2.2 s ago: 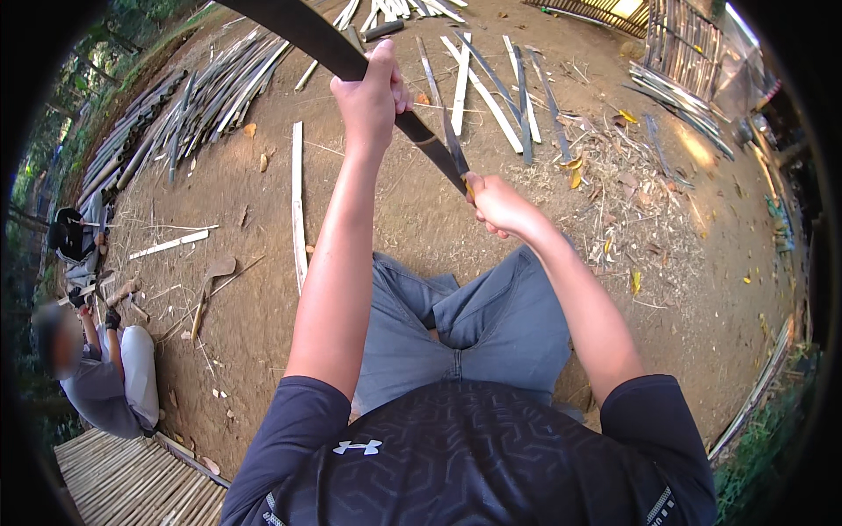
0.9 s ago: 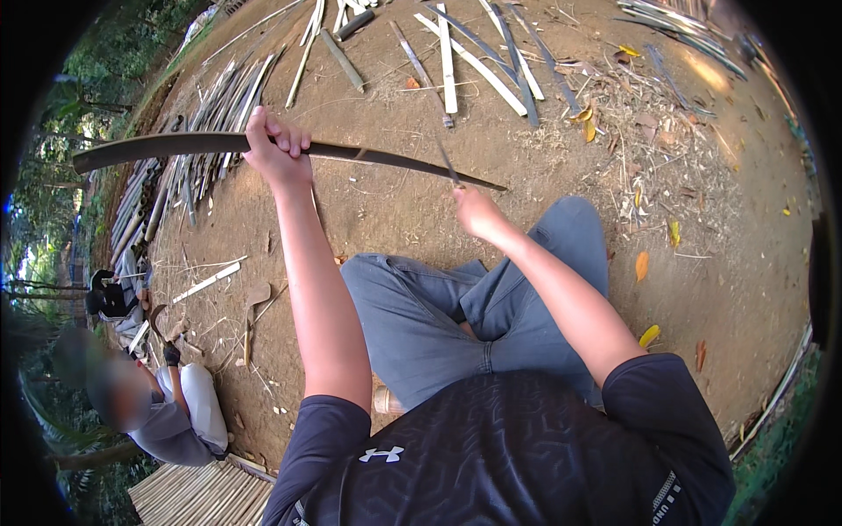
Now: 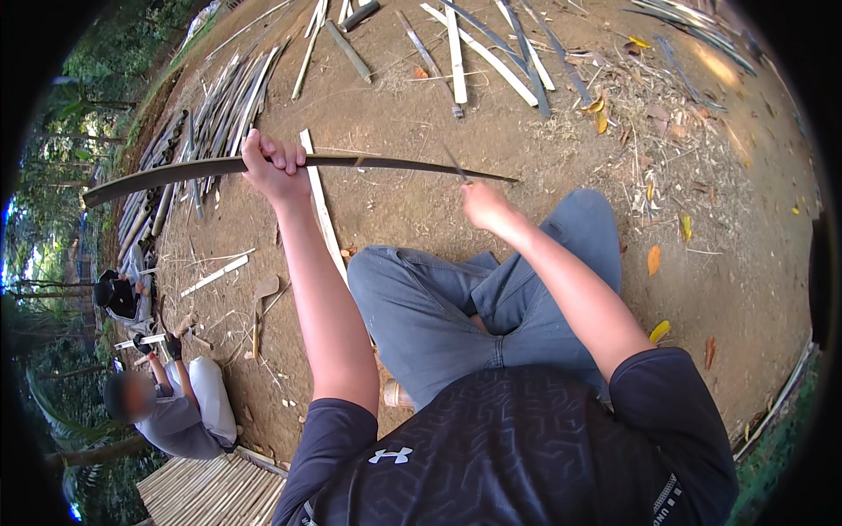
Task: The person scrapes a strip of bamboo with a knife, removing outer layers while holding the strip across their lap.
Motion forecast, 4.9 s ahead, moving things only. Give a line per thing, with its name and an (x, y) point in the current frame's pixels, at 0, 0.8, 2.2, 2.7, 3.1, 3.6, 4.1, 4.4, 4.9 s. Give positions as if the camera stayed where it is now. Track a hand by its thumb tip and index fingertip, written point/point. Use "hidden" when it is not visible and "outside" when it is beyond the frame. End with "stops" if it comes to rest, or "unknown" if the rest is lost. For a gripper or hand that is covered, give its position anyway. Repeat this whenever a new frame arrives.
long bamboo strip with dark skin: (324, 160) (327, 147) (320, 164) (316, 168) (314, 184) (322, 182) (318, 183) stops
yellow-handled knife: (462, 174) (459, 166) (445, 170) (461, 171) (489, 176) (376, 170) (378, 177) (374, 181) (363, 180)
left hand: (249, 136)/(265, 156) (243, 115)/(269, 132) (242, 138)/(264, 155) (246, 142)/(266, 157) (243, 161)/(262, 176) (246, 159)/(271, 173) (250, 156)/(268, 171) (248, 161)/(268, 175) (248, 162)/(267, 177)
right hand: (463, 194)/(472, 205) (455, 183)/(467, 192) (438, 183)/(451, 190) (457, 186)/(469, 195) (491, 188)/(498, 190) (397, 184)/(417, 191) (394, 198)/(413, 198) (390, 198)/(410, 198) (385, 193)/(405, 193)

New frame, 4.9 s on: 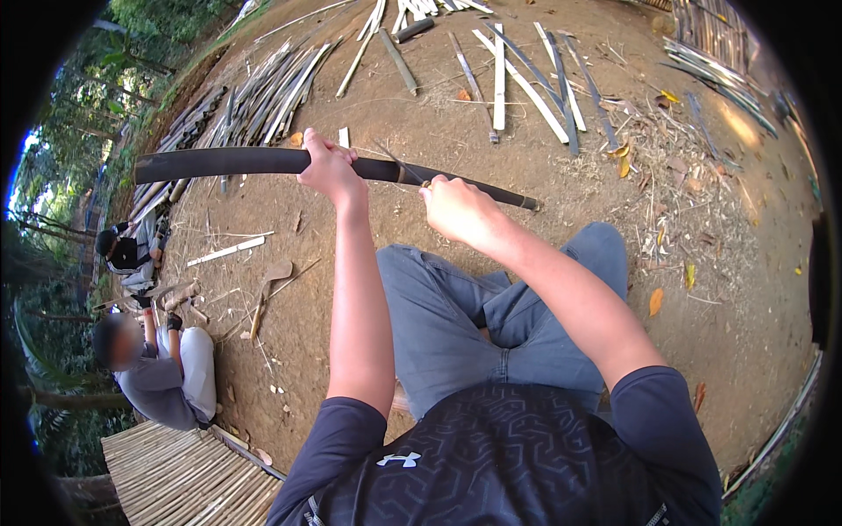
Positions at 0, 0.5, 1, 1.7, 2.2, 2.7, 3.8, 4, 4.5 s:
long bamboo strip with dark skin: (370, 168) (385, 159) (380, 159) (373, 165) (367, 169) (374, 161) (375, 166) (366, 167) (377, 169)
yellow-handled knife: (413, 174) (424, 160) (431, 169) (430, 168) (440, 177) (458, 172) (462, 185) (485, 193) (524, 200)
left hand: (312, 130)/(328, 148) (324, 112)/(342, 134) (324, 116)/(338, 134) (317, 124)/(331, 142) (307, 133)/(323, 151) (311, 124)/(324, 144) (316, 126)/(327, 149) (309, 130)/(321, 150) (310, 133)/(327, 152)
right hand: (432, 190)/(447, 195) (444, 178)/(461, 193) (449, 185)/(461, 196) (440, 186)/(453, 198) (447, 193)/(459, 204) (455, 190)/(467, 200) (478, 204)/(487, 211) (489, 205)/(496, 211) (524, 211)/(531, 216)

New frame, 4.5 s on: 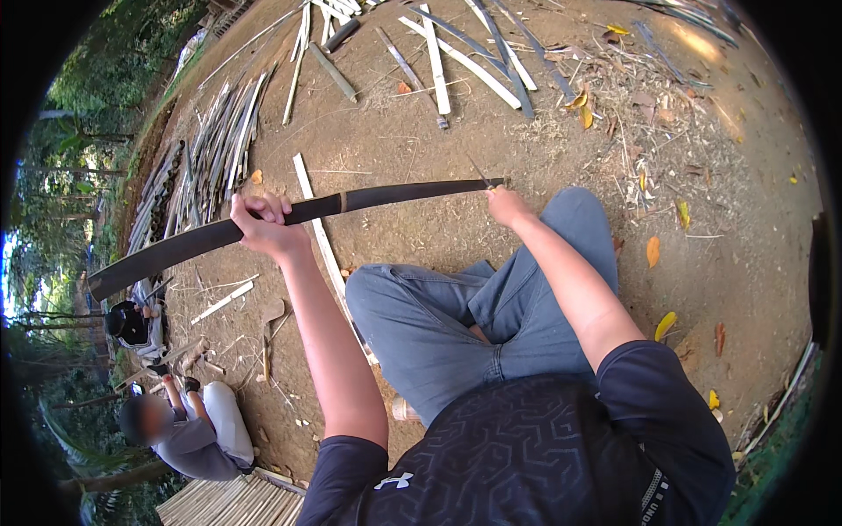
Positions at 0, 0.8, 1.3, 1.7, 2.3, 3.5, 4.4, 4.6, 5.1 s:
long bamboo strip with dark skin: (308, 210) (296, 235) (302, 220) (302, 215) (300, 219) (276, 207) (294, 202) (291, 195) (294, 191)
yellow-handled knife: (485, 181) (468, 191) (473, 188) (485, 185) (482, 174) (489, 172) (389, 174) (390, 166) (403, 165)
left hand: (234, 199)/(255, 212) (229, 234)/(247, 241) (233, 218)/(250, 224) (227, 216)/(248, 220) (220, 233)/(248, 225) (163, 241)/(196, 220) (189, 218)/(232, 216) (185, 206)/(226, 198) (189, 199)/(227, 191)
right hand: (488, 193)/(498, 195) (473, 201)/(484, 199) (484, 206)/(487, 194) (491, 200)/(494, 191) (484, 194)/(490, 191) (489, 195)/(495, 193) (433, 196)/(424, 180) (436, 191)/(429, 175) (442, 199)/(437, 181)

